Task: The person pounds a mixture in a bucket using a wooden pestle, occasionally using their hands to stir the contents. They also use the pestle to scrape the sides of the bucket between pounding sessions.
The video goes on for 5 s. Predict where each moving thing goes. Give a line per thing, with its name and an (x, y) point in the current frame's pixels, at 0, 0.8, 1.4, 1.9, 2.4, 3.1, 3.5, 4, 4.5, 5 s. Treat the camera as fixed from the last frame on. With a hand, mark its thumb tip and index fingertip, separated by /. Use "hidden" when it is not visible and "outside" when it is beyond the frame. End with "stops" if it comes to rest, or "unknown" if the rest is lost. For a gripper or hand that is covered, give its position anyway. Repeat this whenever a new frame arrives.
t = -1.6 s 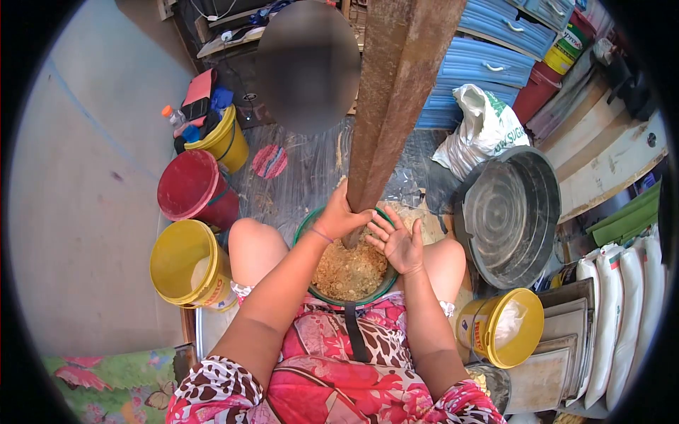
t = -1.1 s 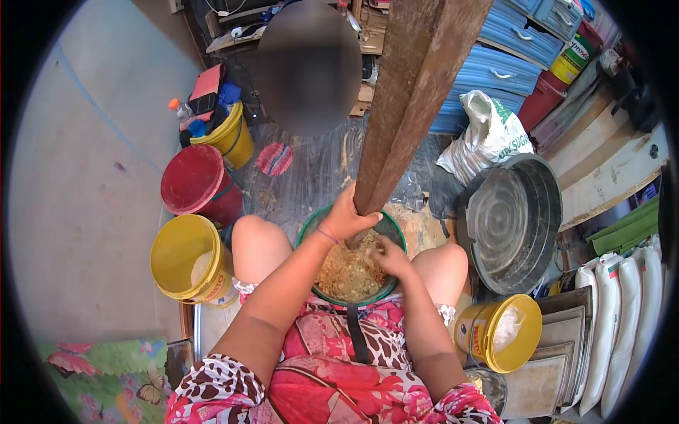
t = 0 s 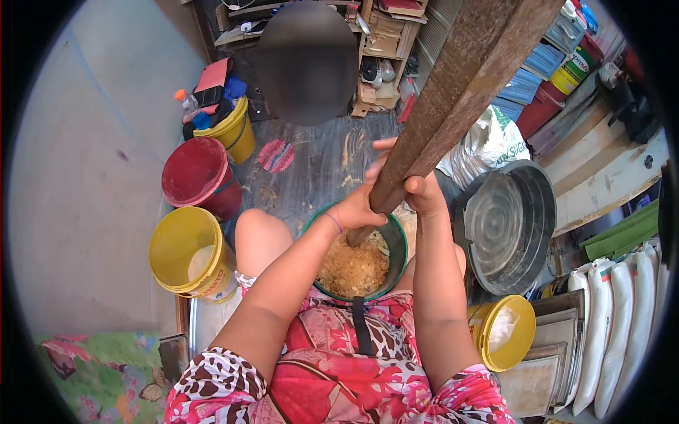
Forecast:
long wooden pestle: (440, 111) (458, 160) (527, 135) (556, 107) (509, 117) (500, 124) (517, 135) (506, 124) (515, 119) (571, 77)
left hand: (386, 221)/(394, 185) (553, 132)/(535, 69) (405, 239)/(405, 206) (549, 161)/(537, 80) (398, 234)/(397, 205) (408, 229)/(408, 192) (400, 236)/(399, 210) (483, 182)/(476, 121) (407, 238)/(409, 195) (574, 135)/(560, 75)

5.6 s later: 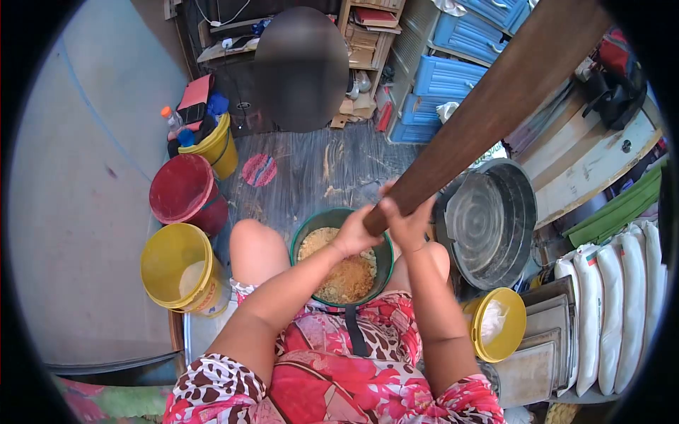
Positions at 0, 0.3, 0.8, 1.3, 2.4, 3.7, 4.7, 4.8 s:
long wooden pestle: (483, 117) (512, 106) (472, 124) (505, 111) (463, 149) (456, 113) (472, 120) (483, 118)
left hand: (384, 234)/(382, 209) (506, 153)/(480, 88) (362, 255)/(362, 218) (498, 161)/(490, 106) (519, 128)/(501, 72) (383, 236)/(380, 196) (391, 232)/(390, 204) (378, 242)/(376, 219)
right hand: (384, 194)/(412, 173) outside (369, 213)/(385, 202) (562, 62)/(535, 44) unknown

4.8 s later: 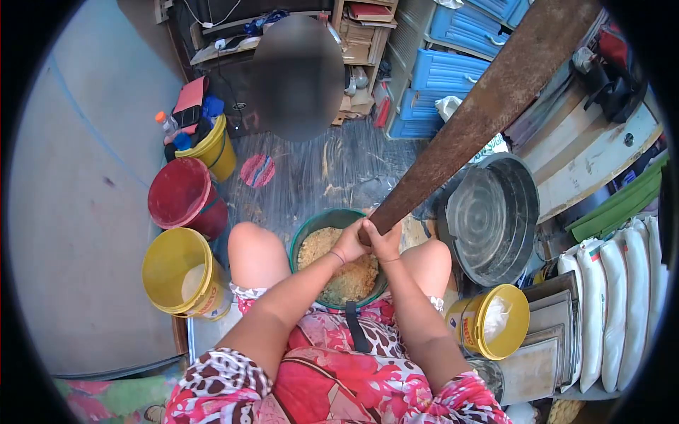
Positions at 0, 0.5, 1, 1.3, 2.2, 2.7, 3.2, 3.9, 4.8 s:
long wooden pestle: (483, 113) (497, 137) (475, 123) (475, 129) (492, 135) (502, 135) (500, 133) (495, 131) (461, 110)
left hand: (378, 242)/(376, 219) (487, 193)/(473, 119) (379, 244)/(377, 212) (376, 246)/(377, 215) (376, 248)/(381, 211) (375, 249)/(381, 211) (374, 249)/(381, 210) (371, 247)/(379, 214) (403, 210)/(392, 182)
right hand: (363, 221)/(378, 208) (540, 73)/(509, 65) (369, 216)/(380, 207) (368, 217)/(375, 213) (366, 223)/(377, 214) (369, 224)/(377, 216) (367, 224)/(376, 215) (367, 221)/(376, 215) (370, 209)/(384, 191)

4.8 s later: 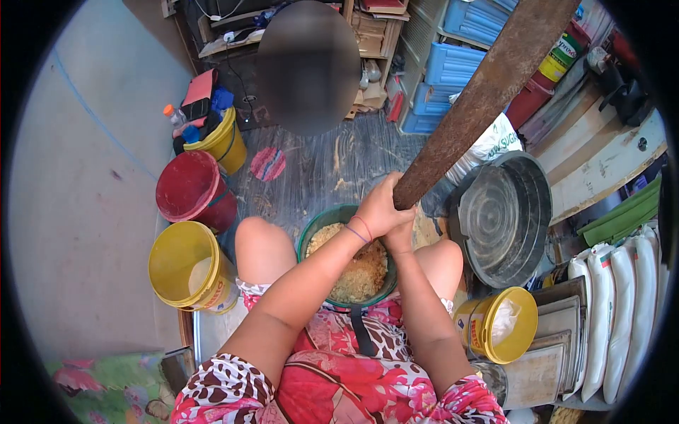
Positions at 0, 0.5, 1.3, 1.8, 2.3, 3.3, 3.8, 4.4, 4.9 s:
long wooden pestle: (477, 106) (463, 111) (470, 102) (516, 97) (508, 120) (450, 115) (496, 88) (483, 111) (468, 118)
left hand: (415, 209)/(405, 179) (404, 216)/(398, 186) (407, 231)/(401, 178) (508, 151)/(502, 89) (401, 241)/(401, 206) (379, 239)/(376, 215) (504, 147)/(474, 82) (387, 239)/(388, 216) (390, 241)/(387, 217)
right hand: (381, 207)/(396, 188) (388, 219)/(401, 174) (388, 195)/(413, 168) (539, 47)/(539, 36) (391, 207)/(401, 202) (372, 214)/(389, 199) unknown

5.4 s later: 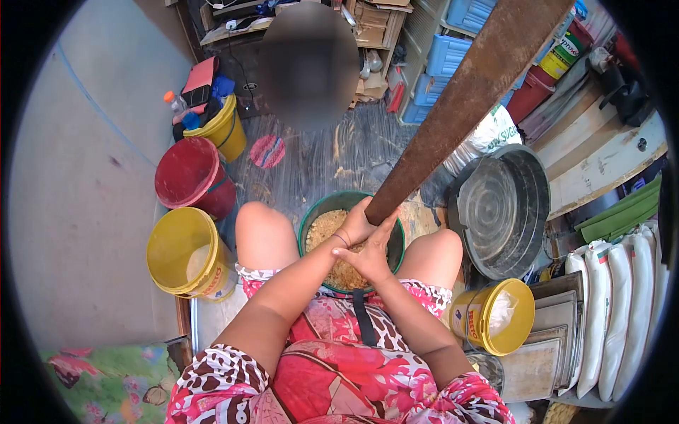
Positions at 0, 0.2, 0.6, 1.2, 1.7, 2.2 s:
long wooden pestle: (458, 109) (440, 109) (429, 105) (540, 114) (508, 110) (516, 121)
left hand: (392, 223)/(385, 202) (389, 221)/(383, 198) (380, 226)/(378, 196) (476, 206)/(471, 144) (393, 232)/(396, 194) (481, 186)/(476, 130)
right hand: (335, 244)/(397, 210) (338, 233)/(396, 206) (359, 212)/(411, 178) (487, 133)/(500, 90) (377, 205)/(392, 189) (554, 54)/(570, 42)

